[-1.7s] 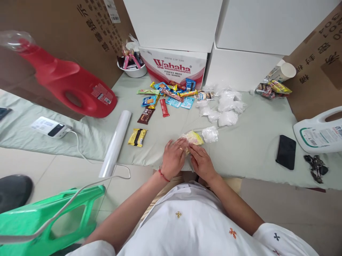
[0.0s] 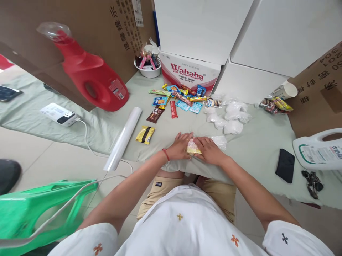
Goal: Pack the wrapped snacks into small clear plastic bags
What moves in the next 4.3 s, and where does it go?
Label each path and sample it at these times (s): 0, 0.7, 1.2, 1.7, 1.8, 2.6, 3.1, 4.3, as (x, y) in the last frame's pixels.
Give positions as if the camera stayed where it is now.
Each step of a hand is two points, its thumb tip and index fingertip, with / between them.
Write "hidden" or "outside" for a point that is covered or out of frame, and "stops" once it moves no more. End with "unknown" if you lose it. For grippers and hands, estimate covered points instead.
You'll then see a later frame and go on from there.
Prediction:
yellow and white snack pack in clear plastic: (193, 147) (197, 151) (261, 145) (280, 92) stops
clear plastic bag: (219, 142) (219, 142) (219, 142) (219, 142) (219, 142) (202, 147) (203, 151) (208, 156)
left hand: (192, 158)/(193, 132) (202, 147)/(197, 143) (188, 155)/(188, 152) (180, 164)/(167, 171) (180, 160)/(167, 167) (195, 158)/(192, 155) (196, 155)/(191, 161) (208, 154)/(204, 158)
right hand: (194, 155)/(193, 139) (205, 152)/(201, 146) (261, 140)/(264, 144) unknown

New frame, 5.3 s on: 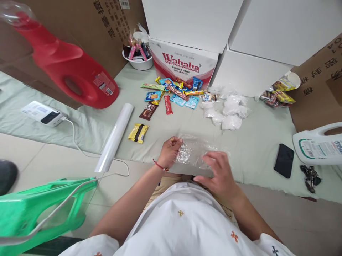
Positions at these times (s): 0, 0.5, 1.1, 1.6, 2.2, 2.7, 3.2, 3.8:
clear plastic bag: (193, 151) (194, 149) (198, 154) (198, 154) (192, 148) (193, 140) (198, 141) (192, 150)
left hand: (185, 139)/(180, 143) (176, 139)/(173, 144) (192, 151)/(189, 154) (195, 155)/(192, 158) (166, 141)/(162, 144) (180, 128)/(179, 117) (179, 142)/(180, 143) (173, 180)/(174, 183)
right hand: (198, 174)/(200, 159) (197, 152)/(195, 156) (196, 154)/(195, 155) (200, 150)/(200, 151) (218, 143)/(221, 147) (215, 138)/(217, 141) (222, 138)/(222, 137) (216, 147)/(211, 149)

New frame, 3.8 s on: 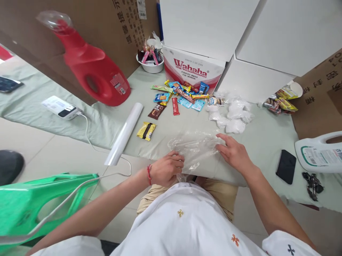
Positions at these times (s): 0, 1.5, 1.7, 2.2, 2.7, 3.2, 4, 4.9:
clear plastic bag: (197, 149) (198, 149) (199, 149) (197, 152) (192, 154) (188, 153) (192, 148) (188, 148)
long yellow snack bar: (200, 96) (200, 96) (200, 96) (183, 94) (178, 92) (172, 98) (190, 148) (193, 159)
left hand: (178, 177)/(179, 180) (179, 168)/(183, 141) (178, 167)/(184, 141) (178, 169)/(184, 142) (177, 168)/(183, 142) (177, 169)/(184, 142) (173, 157)/(179, 137) (175, 158)/(175, 137)
right hand: (221, 148)/(215, 150) (212, 105)/(213, 102) (202, 98)/(200, 96) (186, 98)/(189, 95) (181, 98)/(184, 94) (170, 106)/(177, 105) (196, 153)/(195, 147) (167, 86)/(168, 87)

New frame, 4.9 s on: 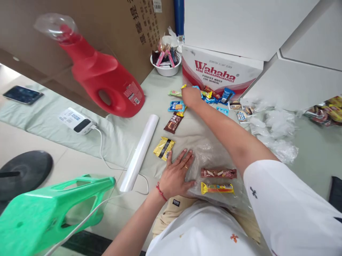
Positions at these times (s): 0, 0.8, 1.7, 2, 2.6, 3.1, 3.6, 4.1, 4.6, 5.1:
clear plastic bag: (214, 174) (219, 177) (218, 168) (217, 165) (219, 168) (219, 172) (216, 173) (219, 173) (224, 173) (225, 171)
long yellow snack bar: (217, 188) (217, 188) (217, 188) (230, 183) (227, 178) (210, 176) (208, 178) (208, 177) (220, 178) (222, 176)
red snack bar: (219, 173) (219, 173) (219, 173) (225, 171) (222, 166) (214, 164) (213, 166) (214, 165) (220, 165) (222, 163)
light green snack bar: (176, 93) (221, 184) (221, 184) (232, 179) (227, 173) (208, 172) (205, 174) (205, 172) (220, 173) (223, 171)
left hand: (196, 182)/(195, 156) (186, 190)/(194, 173) (191, 164)/(190, 158) (225, 189)/(231, 180) (221, 181)/(225, 174) (199, 173)/(199, 162) (183, 186)/(193, 187) (193, 176)/(190, 178) (212, 171)/(211, 166) (214, 172)/(212, 167)
right hand: (186, 93)/(186, 93) (238, 204)/(235, 185) (237, 164)/(236, 166) (238, 163)/(237, 164) (223, 153)/(222, 154) (222, 182)/(218, 182) (221, 183)/(212, 174) (218, 185)/(210, 176) (238, 179)/(230, 170) (241, 166)/(240, 166)

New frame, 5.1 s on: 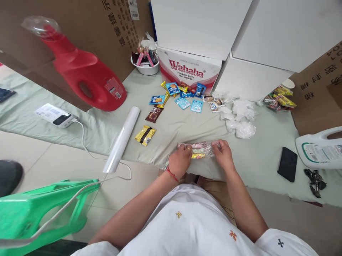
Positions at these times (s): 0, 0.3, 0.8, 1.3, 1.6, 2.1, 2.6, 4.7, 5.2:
clear plastic bag: (199, 150) (196, 152) (188, 150) (190, 148) (188, 148) (184, 149) (207, 151) (278, 90) hidden
long yellow snack bar: (198, 155) (198, 155) (197, 155) (195, 155) (194, 154) (188, 152) (201, 145) (283, 89) hidden
red snack bar: (198, 145) (197, 145) (194, 144) (197, 142) (196, 144) (195, 148) (194, 153) (275, 92) hidden
light green snack bar: (199, 151) (198, 150) hidden hidden hidden hidden (195, 143) hidden hidden
left hand: (190, 152)/(189, 149) (191, 152)/(190, 149) (183, 155)/(190, 150) (193, 153)/(197, 142) (195, 156)/(196, 142) (183, 153)/(185, 131) (200, 143)/(200, 138) (184, 152)/(188, 149) (162, 111)/(162, 112)
right hand: (211, 143)/(212, 146) (205, 142)/(204, 146) (185, 162)/(188, 147) (187, 178)/(186, 163) (199, 157)/(195, 144) (194, 152)/(187, 143) (196, 150)/(194, 151) (264, 102)/(265, 100) unknown

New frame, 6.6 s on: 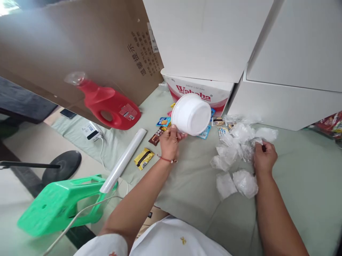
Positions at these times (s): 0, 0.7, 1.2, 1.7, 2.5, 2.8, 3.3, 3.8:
white plastic bowl: (191, 114) (183, 123) (244, 179) outside (309, 127) stops
small folded clear plastic bag: (163, 87) (163, 87) (163, 87) (163, 87) (163, 87) (163, 87) (165, 92) (168, 98)
left hand: (175, 124)/(178, 133) (170, 127)/(170, 135) (208, 167)/(211, 168) (195, 174)/(195, 181) (172, 147)/(174, 149) (155, 105)/(155, 107) unknown
right hand: (257, 143)/(257, 142) (243, 140)/(238, 139) (261, 206)/(252, 188) (340, 175)/(332, 172) (302, 147)/(303, 142) (255, 168)/(253, 164) unknown

